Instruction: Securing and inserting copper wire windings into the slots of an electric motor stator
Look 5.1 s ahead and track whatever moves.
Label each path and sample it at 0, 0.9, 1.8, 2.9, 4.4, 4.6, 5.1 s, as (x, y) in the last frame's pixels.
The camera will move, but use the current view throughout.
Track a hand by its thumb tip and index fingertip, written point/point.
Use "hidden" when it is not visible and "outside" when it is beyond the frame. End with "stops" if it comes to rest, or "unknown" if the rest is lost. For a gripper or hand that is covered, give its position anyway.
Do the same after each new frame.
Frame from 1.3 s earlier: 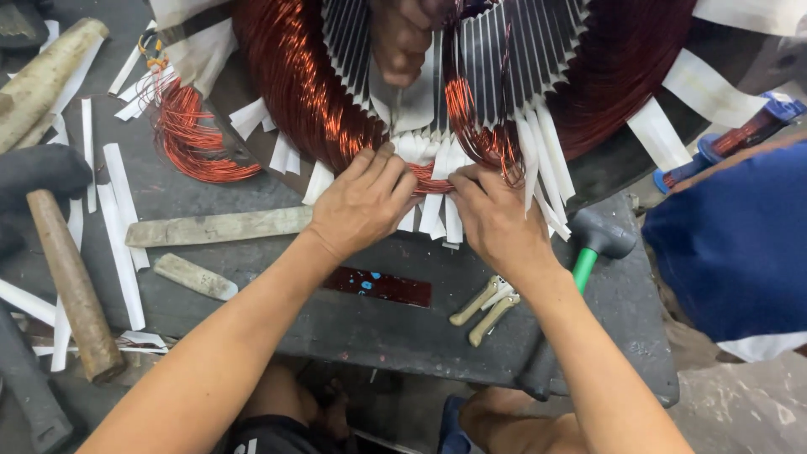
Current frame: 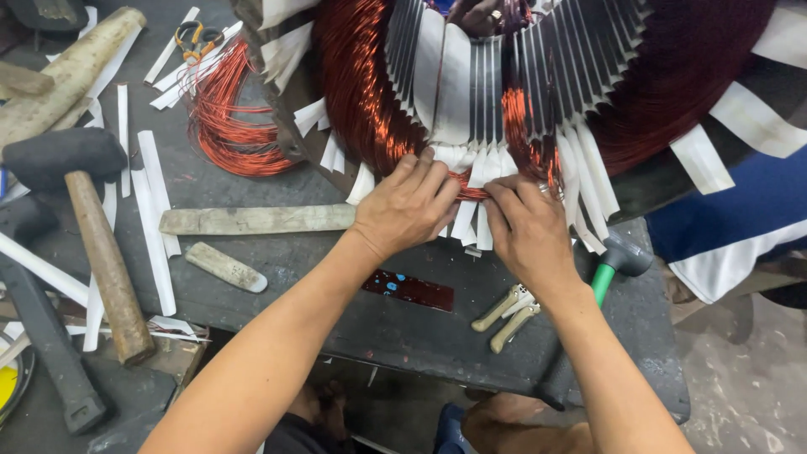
copper wire coil bundle: (468, 188) (466, 188) (473, 194) (489, 195) (475, 195) stops
right hand: (485, 197)/(483, 183) (470, 192)/(485, 192) (486, 210)/(483, 184) (627, 210)/(636, 181) (528, 232)/(554, 203) (546, 234)/(572, 202) (559, 236)/(569, 212)

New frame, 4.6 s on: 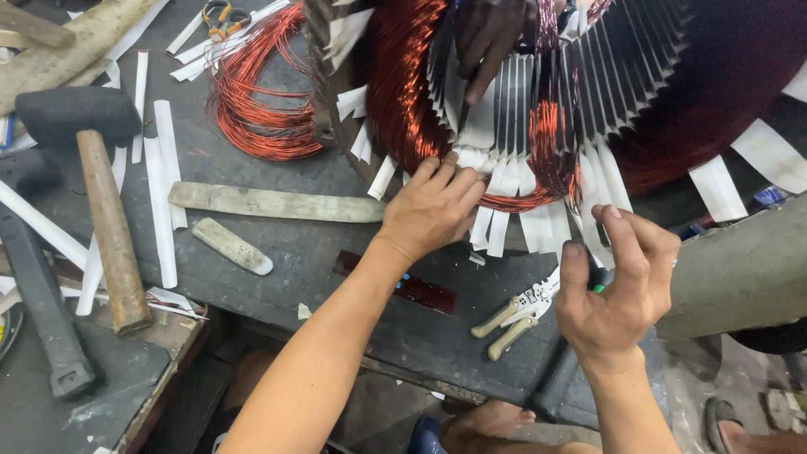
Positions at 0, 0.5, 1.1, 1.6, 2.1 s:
left hand: (474, 197)/(473, 187) (483, 206)/(472, 194) stops
right hand: (579, 243)/(609, 215) (591, 246)/(604, 224) (473, 249)/(469, 232) (465, 233)/(464, 213) (487, 232)/(492, 207)

